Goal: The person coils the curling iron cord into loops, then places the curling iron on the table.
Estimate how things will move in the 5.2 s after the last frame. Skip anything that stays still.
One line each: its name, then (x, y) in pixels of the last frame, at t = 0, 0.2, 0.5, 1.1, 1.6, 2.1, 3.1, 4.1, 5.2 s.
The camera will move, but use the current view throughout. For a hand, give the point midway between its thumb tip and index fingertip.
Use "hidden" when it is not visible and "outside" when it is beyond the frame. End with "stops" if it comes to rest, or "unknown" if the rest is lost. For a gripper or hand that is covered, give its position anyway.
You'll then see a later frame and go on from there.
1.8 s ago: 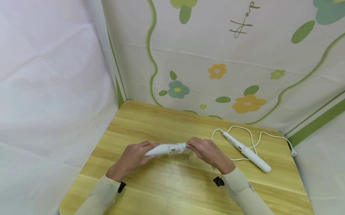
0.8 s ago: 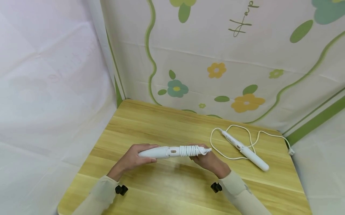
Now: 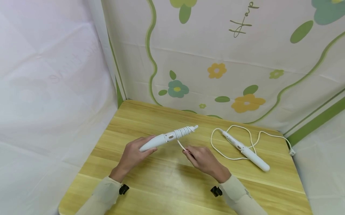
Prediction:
white corded curling iron: (169, 137) (166, 138) (173, 156) (173, 158) (175, 143) (178, 142) (173, 138) (174, 133) (174, 132)
left hand: (155, 145) (153, 145) (158, 158) (158, 160) (161, 150) (163, 150) (161, 139) (163, 134) (164, 132)
right hand: (185, 156) (184, 155) (184, 152) (185, 155) (183, 154) (182, 152) (177, 149) (179, 144) (186, 148)

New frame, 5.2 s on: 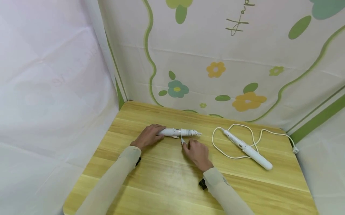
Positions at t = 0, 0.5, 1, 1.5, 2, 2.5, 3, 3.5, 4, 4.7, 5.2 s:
white corded curling iron: (246, 148) (246, 148) (246, 148) (246, 148) (246, 148) (246, 148) (246, 148) (247, 148) (247, 148) (244, 150) (239, 152)
left hand: (164, 132) (164, 131) (167, 129) (176, 128) (187, 128) (194, 129) (199, 131) (204, 132) (209, 133) (213, 134) (210, 138)
right hand: (187, 148) (193, 148) (201, 147) (213, 145) (226, 145) (240, 145) (254, 149) (254, 155) (255, 156) (255, 160) (250, 161)

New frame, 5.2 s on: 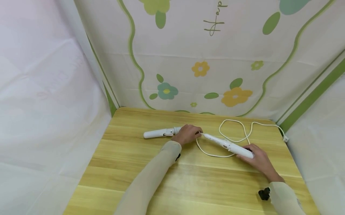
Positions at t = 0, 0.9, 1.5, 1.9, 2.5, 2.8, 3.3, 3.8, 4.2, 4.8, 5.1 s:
white corded curling iron: (231, 146) (214, 142) (202, 138) (196, 134) (193, 130) (200, 125) (208, 119) (204, 128) (194, 143) (199, 127) (197, 128)
left hand: (202, 136) (185, 135) (170, 136) (163, 133) (159, 128) (157, 125) (162, 130) (163, 133) (169, 129) (173, 132) (173, 135)
right hand: (242, 155) (227, 148) (215, 142) (210, 138) (207, 135) (215, 130) (223, 126) (220, 134) (211, 145) (215, 134) (213, 135)

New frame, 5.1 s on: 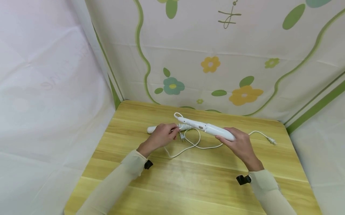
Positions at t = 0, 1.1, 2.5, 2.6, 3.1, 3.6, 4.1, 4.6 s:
white corded curling iron: (205, 127) (206, 140) (206, 141) (207, 143) (209, 139) (211, 130) (215, 124) (218, 119)
left hand: (179, 133) (176, 123) (182, 133) (181, 132) (184, 132) (187, 130) (189, 133) (185, 136)
right hand: (221, 134) (223, 145) (223, 146) (223, 147) (226, 144) (228, 136) (231, 133) (233, 130)

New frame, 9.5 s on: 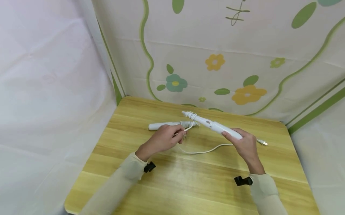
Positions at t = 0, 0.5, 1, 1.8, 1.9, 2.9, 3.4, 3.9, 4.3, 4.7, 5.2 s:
white corded curling iron: (212, 125) (202, 145) (209, 138) (212, 125) (213, 125) (200, 147) (207, 144) (211, 130) (209, 127) (212, 124) (204, 139)
left hand: (185, 136) (182, 127) (183, 135) (186, 141) (186, 141) (182, 131) (182, 133) (190, 137) (188, 139) (186, 137) (184, 131)
right hand: (226, 134) (220, 148) (227, 142) (229, 133) (229, 133) (217, 149) (225, 147) (228, 136) (226, 134) (227, 133) (219, 144)

